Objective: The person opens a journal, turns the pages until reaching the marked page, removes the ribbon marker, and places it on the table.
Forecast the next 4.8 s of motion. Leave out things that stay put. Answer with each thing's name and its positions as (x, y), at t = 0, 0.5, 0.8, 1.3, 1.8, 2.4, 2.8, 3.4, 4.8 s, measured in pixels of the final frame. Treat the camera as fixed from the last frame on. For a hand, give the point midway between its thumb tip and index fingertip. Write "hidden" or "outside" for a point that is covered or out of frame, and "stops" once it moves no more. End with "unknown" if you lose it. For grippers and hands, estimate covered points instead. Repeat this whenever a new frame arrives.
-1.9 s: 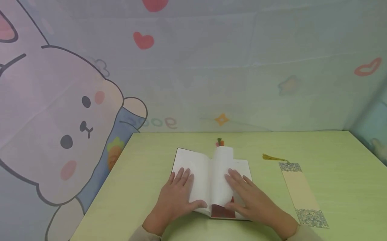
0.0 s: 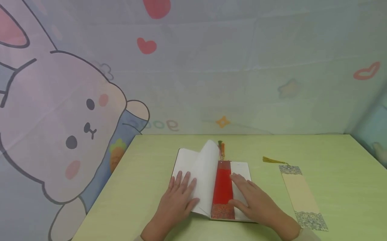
red bookmark with pink tassel: (223, 189) (223, 189) (223, 189) (221, 189) (220, 191) (222, 189) (227, 189) (236, 187) (268, 189)
left hand: (195, 185) (191, 188) (189, 188) (186, 191) (189, 190) stops
right hand: (226, 184) (228, 182) (233, 179) (230, 180) (224, 182) (226, 181) (231, 180) (241, 179) (271, 181)

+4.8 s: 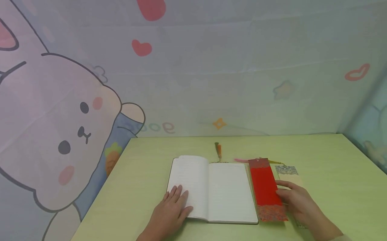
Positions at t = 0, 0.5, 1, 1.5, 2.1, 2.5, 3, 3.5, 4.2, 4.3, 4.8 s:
red bookmark with pink tassel: (266, 189) (279, 190) (289, 190) (295, 194) (297, 195) stops
right hand: (269, 181) (280, 181) (290, 182) (297, 186) (298, 187) (269, 184) (244, 195) (240, 199) (239, 195) (239, 197) (233, 195)

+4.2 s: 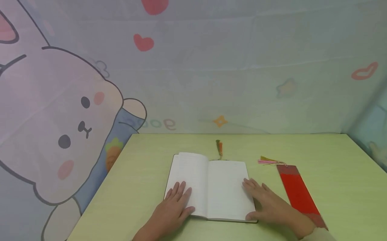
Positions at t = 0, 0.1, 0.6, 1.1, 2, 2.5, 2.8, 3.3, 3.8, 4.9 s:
left hand: (190, 193) (191, 193) (191, 193) (195, 194) (198, 190) (197, 188) (194, 185) (191, 184) (195, 191) (193, 194)
right hand: (238, 194) (239, 196) (233, 193) (226, 193) (228, 189) (225, 186) (221, 186) (222, 187) (227, 189) (238, 197)

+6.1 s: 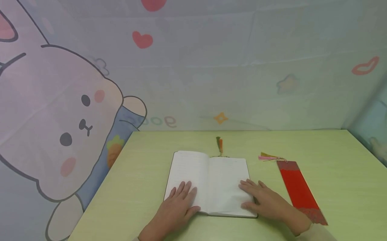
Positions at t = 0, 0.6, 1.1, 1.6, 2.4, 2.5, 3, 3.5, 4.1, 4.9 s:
right hand: (236, 191) (235, 181) (233, 178) (228, 179) (221, 180) (221, 181) (222, 182) (232, 181) (237, 193) (241, 194)

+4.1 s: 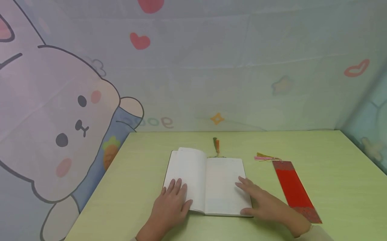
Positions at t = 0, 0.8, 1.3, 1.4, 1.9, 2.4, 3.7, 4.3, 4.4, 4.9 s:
right hand: (233, 192) (237, 193) (237, 188) (238, 187) (237, 184) (235, 180) (227, 179) (215, 182) (213, 183) (200, 194)

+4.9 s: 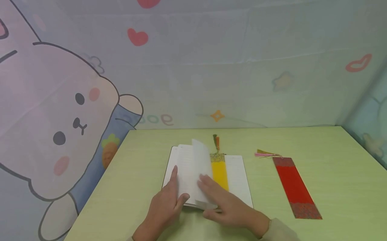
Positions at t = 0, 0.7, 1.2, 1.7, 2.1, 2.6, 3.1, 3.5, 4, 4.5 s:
left hand: (182, 175) (188, 183) (187, 184) (188, 185) (186, 185) stops
right hand: (200, 192) (193, 193) (203, 183) (219, 169) (233, 168) (228, 169) (224, 169) (218, 174) (217, 175) (226, 172)

